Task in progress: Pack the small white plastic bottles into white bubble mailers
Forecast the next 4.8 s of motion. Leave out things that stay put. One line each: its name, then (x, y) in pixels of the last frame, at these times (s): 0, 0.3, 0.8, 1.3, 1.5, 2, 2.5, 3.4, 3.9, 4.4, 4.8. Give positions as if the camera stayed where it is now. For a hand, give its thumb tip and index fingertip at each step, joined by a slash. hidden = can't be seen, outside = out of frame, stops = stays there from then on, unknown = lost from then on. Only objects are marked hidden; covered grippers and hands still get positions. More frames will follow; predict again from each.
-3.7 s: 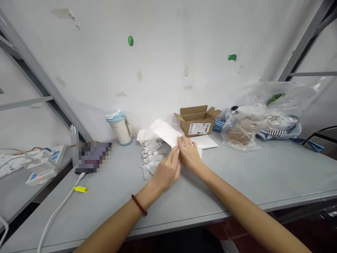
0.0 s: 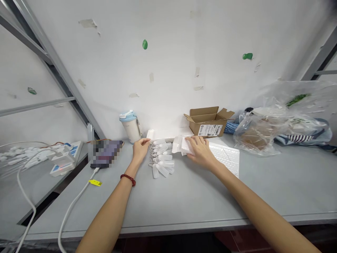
white bubble mailer: (211, 154) (212, 153) (210, 153) (212, 156) (211, 157) (211, 162) (192, 150) (206, 150) (205, 150) (200, 151) (198, 151)
bunch of small white plastic bottles: (160, 146) (163, 145) (167, 147) (177, 146) (177, 146) (177, 151) (169, 146) hidden hidden hidden hidden
bunch of small white plastic bottles: (163, 157) (163, 157) (163, 157) (163, 157) (163, 157) (163, 157) (163, 157) (163, 157) (164, 156) (169, 151) (173, 150)
left hand: (150, 142)/(151, 141) (157, 138)/(156, 137) (165, 140)/(164, 139) (178, 152)/(181, 153) (175, 148)/(178, 148) (178, 153)/(177, 150) (173, 142)/(172, 142) (159, 159)/(157, 159) (160, 151)/(159, 153) (170, 147)/(169, 148) (173, 146)/(174, 145)
right hand: (190, 153)/(186, 140) (190, 152)/(187, 140) (189, 153)/(185, 141) (189, 154)/(181, 143) (188, 155)/(180, 145) (184, 154)/(174, 148) (185, 157)/(183, 138) (192, 150)/(189, 137) (192, 150)/(189, 137) (189, 153)/(186, 140) (188, 153)/(184, 140)

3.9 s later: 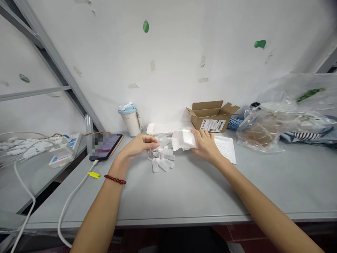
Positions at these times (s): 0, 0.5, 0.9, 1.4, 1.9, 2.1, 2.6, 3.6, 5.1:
white bubble mailer: (206, 145) (202, 145) (200, 145) (195, 147) (189, 145) (190, 145) (195, 144) (219, 160) (216, 158)
bunch of small white plastic bottles: (165, 150) (170, 145) (174, 144) (169, 145) hidden hidden hidden hidden hidden
left hand: (160, 145)/(159, 147) (171, 141)/(169, 142) (174, 140)/(175, 139) (177, 150)/(176, 148) unknown
right hand: (193, 145)/(191, 132) (190, 148)/(187, 134) (189, 148)/(186, 135) (183, 151)/(179, 137) (188, 148)/(180, 135) (192, 147)/(180, 140) (191, 142)/(183, 142) (192, 150)/(194, 153) (190, 145)/(191, 148)

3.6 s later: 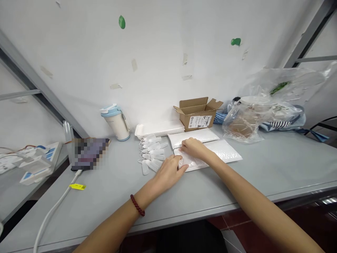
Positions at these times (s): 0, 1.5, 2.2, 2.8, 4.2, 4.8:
left hand: (187, 165)/(185, 163) (186, 166)/(184, 160) (185, 164)/(183, 161) (184, 161)/(183, 161) (170, 135)/(171, 137) (176, 137)/(174, 136)
right hand: (182, 148)/(185, 151) (180, 143)/(181, 146) (178, 140)/(179, 144) (180, 137)/(182, 141) (186, 136)/(184, 138) (186, 137)/(186, 130)

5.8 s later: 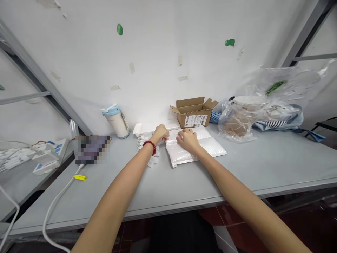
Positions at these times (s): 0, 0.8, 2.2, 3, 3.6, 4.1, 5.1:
white bubble mailer: (155, 127) (160, 125) (163, 129) (178, 138) (182, 136) (187, 139) (188, 140)
left hand: (168, 139)/(169, 136) (158, 130)/(159, 130) (138, 131)/(139, 128) (162, 140)/(158, 146) (142, 131)/(142, 137) (141, 140)/(142, 140) (140, 134)/(140, 138)
right hand: (178, 136)/(178, 137) (178, 137)/(179, 137) (185, 135)/(173, 127) (168, 153)/(163, 129) (173, 143)/(166, 127) (173, 142)/(167, 132) (172, 142)/(171, 129)

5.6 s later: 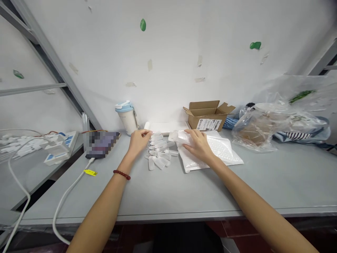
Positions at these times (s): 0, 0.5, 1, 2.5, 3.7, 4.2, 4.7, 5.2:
white bubble mailer: (204, 145) (205, 146) (205, 146) (202, 145) (201, 145) (200, 145) (198, 146) (196, 144)
bunch of small white plastic bottles: (158, 162) (158, 162) (158, 162) (159, 162) (168, 143) (170, 143) (171, 146) (172, 147)
left hand: (154, 133)/(154, 135) (164, 153)/(165, 152) (164, 141)/(164, 144) (155, 152)/(154, 152) (167, 142)/(169, 143) (169, 140)/(168, 140) (172, 145)/(167, 152) (172, 150)/(173, 149)
right hand: (185, 143)/(183, 132) (185, 143)/(184, 132) (186, 144)/(184, 133) (182, 146)/(180, 136) (181, 147)/(179, 137) (179, 147)/(177, 137) (180, 153)/(176, 138) (184, 148)/(181, 135)

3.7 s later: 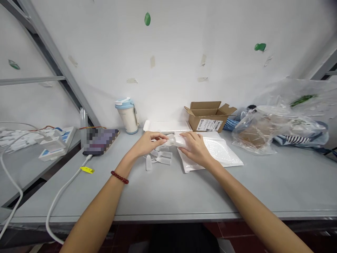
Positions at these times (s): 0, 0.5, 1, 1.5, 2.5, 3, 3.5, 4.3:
white bubble mailer: (201, 145) (201, 145) (199, 146) (196, 143) (195, 147) (196, 146) (191, 142) (199, 139)
left hand: (168, 140)/(170, 142) (169, 139)/(168, 139) (172, 144)/(167, 150) (172, 149)/(173, 148) (179, 147)/(168, 151) (180, 151)/(175, 151) (173, 139)/(170, 143) (179, 148)/(180, 142)
right hand: (181, 146)/(179, 136) (179, 146)/(178, 136) (180, 153)/(177, 137) (185, 148)/(182, 134) (183, 156)/(173, 142) (182, 158)/(171, 144) (185, 148)/(174, 137) (181, 143)/(178, 136)

